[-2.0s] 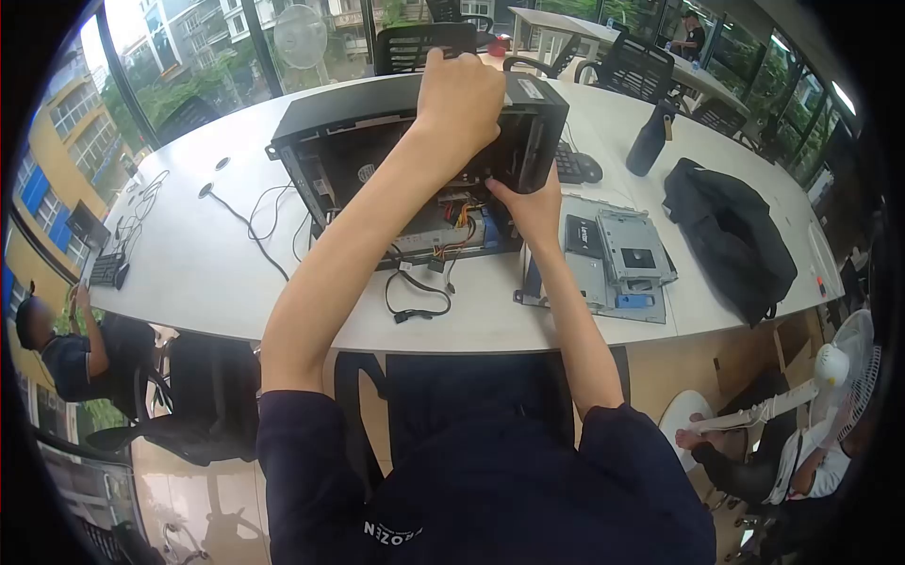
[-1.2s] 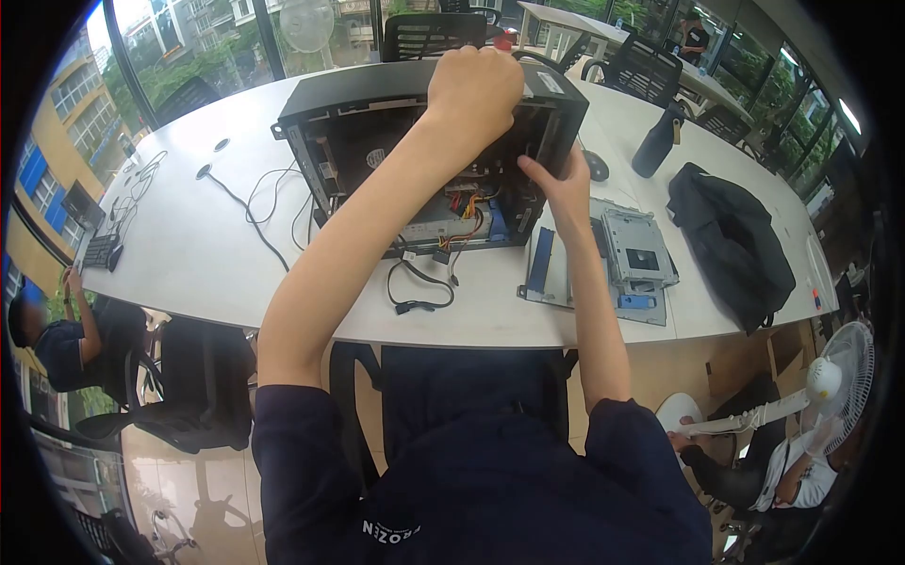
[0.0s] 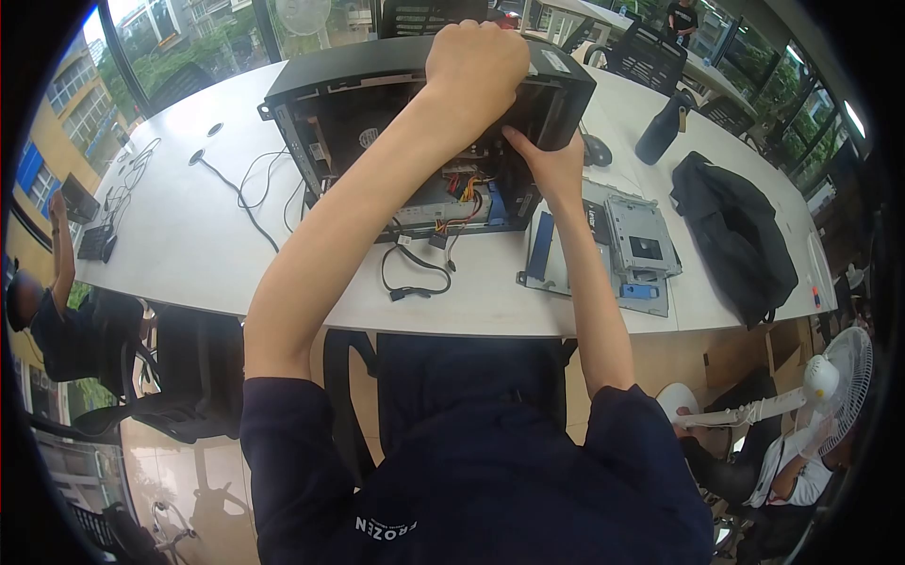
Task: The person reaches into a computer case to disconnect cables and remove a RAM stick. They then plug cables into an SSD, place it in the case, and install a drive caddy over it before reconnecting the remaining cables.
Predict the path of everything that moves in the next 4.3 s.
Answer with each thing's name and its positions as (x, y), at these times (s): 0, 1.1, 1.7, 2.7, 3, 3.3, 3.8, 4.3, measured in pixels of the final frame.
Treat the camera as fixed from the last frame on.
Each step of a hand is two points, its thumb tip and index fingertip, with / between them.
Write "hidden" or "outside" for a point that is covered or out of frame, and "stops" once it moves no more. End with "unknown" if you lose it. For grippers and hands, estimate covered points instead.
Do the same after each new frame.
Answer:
left hand: (504, 78)/(494, 56) (507, 215)/(496, 163) (502, 211)/(496, 159) (494, 209)/(497, 158) (484, 214)/(496, 168) (478, 220)/(485, 186) stops

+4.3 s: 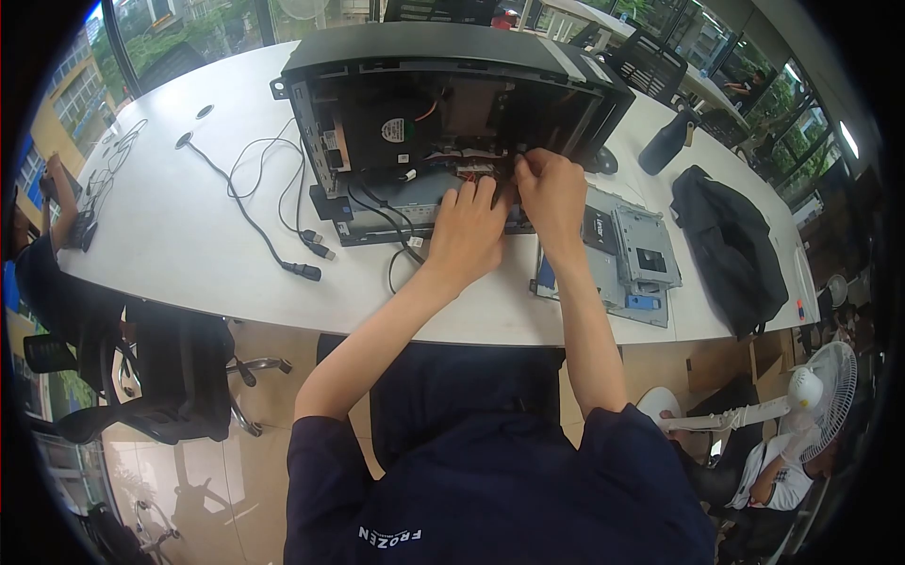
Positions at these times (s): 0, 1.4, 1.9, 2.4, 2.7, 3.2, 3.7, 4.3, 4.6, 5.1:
open black computer case: (445, 136) (451, 140) (454, 138) (456, 136) (462, 135) stops
left hand: (494, 226)/(504, 197) (543, 123)/(521, 128) (540, 116)/(520, 118) (537, 117)/(515, 106) (545, 122)/(527, 116) (546, 127)/(525, 114) (539, 149)/(537, 95) (530, 155)/(560, 101) (526, 158)/(556, 105) (527, 167)/(552, 111)
right hand: (523, 158)/(524, 162) (515, 157)/(519, 161) (569, 159)/(573, 158) (572, 108)/(557, 96) (577, 119)/(568, 102) stops

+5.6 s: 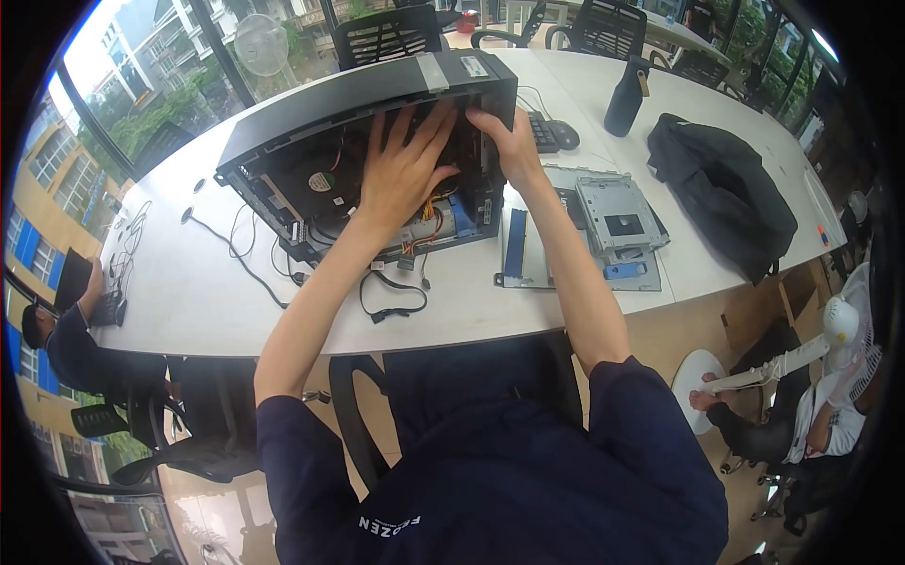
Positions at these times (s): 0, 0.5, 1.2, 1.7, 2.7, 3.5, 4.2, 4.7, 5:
open black computer case: (379, 164) (379, 165) (377, 161) (377, 166) (381, 168) (391, 192) (393, 219) stops
left hand: (454, 173)/(451, 114) (454, 172)/(452, 113) (450, 162)/(453, 114) (412, 201)/(433, 154) (255, 187)/(297, 189) (306, 197)/(313, 189) (307, 216)/(314, 223) (301, 182)/(285, 163) (486, 256)/(449, 221)
right hand: (472, 115)/(467, 107) (473, 111)/(468, 104) (472, 114)/(469, 104) (470, 125)/(468, 107) (463, 130)/(462, 117) (468, 146)/(468, 165) (463, 175)/(463, 191) (477, 132)/(489, 120) (456, 160)/(435, 158)

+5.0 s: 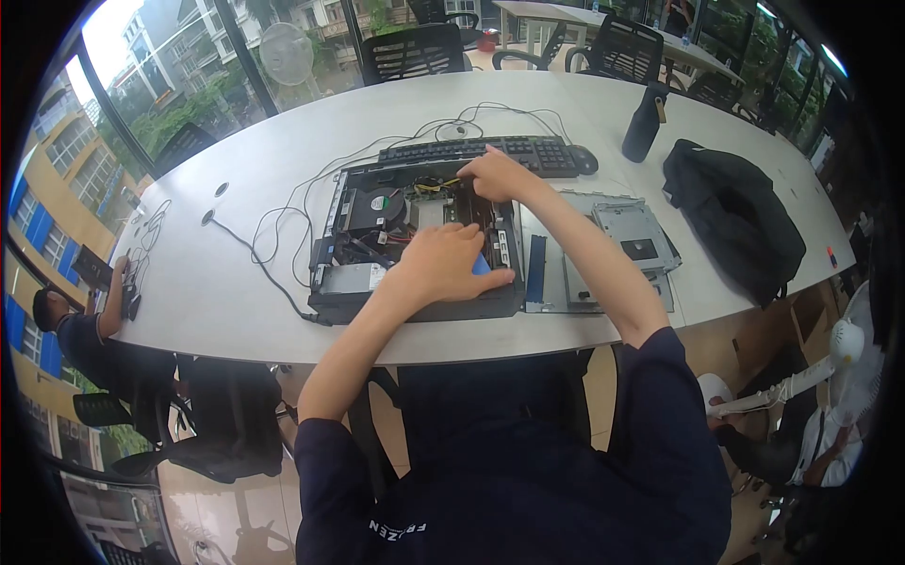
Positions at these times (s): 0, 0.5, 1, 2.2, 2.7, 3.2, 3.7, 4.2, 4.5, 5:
left hand: (510, 276)/(474, 241) (515, 275)/(474, 250) (515, 273)/(467, 253) (452, 256)/(432, 259) (435, 213)/(426, 221) (457, 199)/(448, 199) (456, 191)/(474, 158) (460, 211)/(469, 168) (469, 226)/(475, 179) (472, 231)/(470, 191)
right hand: (481, 181)/(460, 178) (479, 185)/(465, 185) (477, 190)/(470, 192) (472, 193)/(470, 190) (467, 191)/(466, 185) (469, 193)/(469, 189) (465, 194)/(465, 187) (470, 199)/(467, 188) (474, 216)/(475, 209) (479, 231)/(473, 213)

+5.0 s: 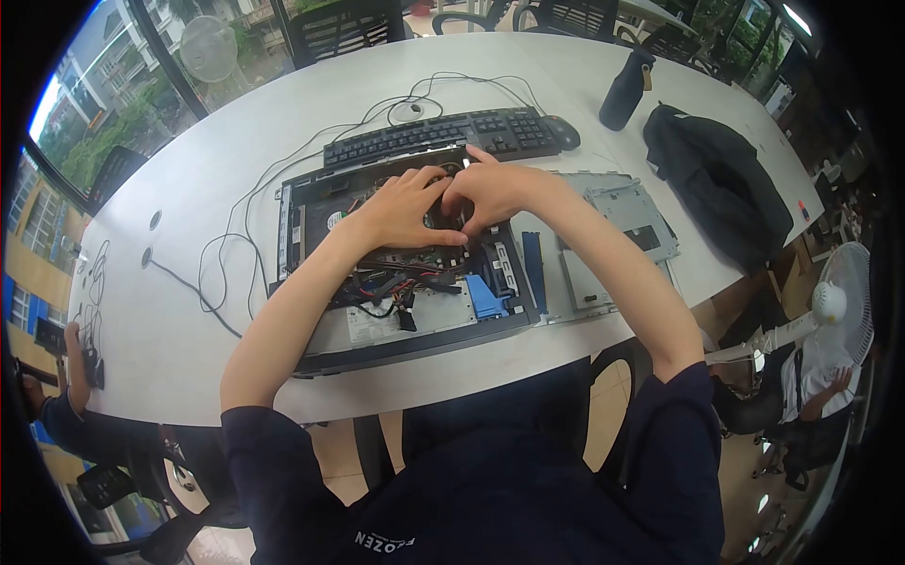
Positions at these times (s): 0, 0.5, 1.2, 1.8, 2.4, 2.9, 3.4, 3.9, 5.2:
left hand: (459, 244)/(446, 190) (432, 209)/(446, 196) (410, 219)/(442, 205) (410, 224)/(437, 210) (409, 217)/(434, 209) (407, 187)/(415, 176) (405, 205)/(420, 187) (407, 219)/(418, 191) (415, 191)/(425, 157)
right hand: (468, 243)/(455, 219) (463, 249)/(457, 217) (465, 252)/(455, 220) (461, 253)/(453, 215) (462, 253)/(450, 213) (462, 255)/(437, 194) (462, 250)/(442, 194) (460, 254)/(433, 191) (452, 234)/(444, 197)

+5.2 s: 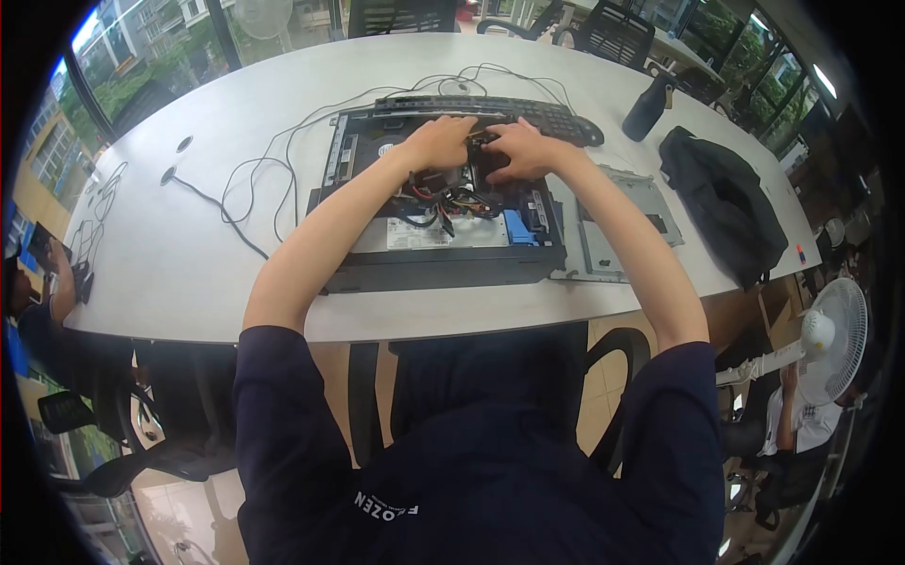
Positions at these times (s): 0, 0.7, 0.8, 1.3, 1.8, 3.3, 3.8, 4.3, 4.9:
left hand: (460, 144)/(473, 119) (480, 147)/(483, 130) (480, 147)/(483, 131) (479, 147)/(479, 131) (485, 151)/(481, 135) (485, 161)/(487, 137) (486, 138)/(487, 135) (478, 126)/(473, 133) (465, 150)/(483, 139)
right hand: (489, 184)/(484, 155) (508, 151)/(486, 131) (509, 149)/(486, 130) (512, 153)/(486, 132) (506, 148)/(496, 141) (491, 196)/(488, 185) (494, 178)/(489, 168) (493, 164)/(493, 160) (493, 164)/(492, 158)

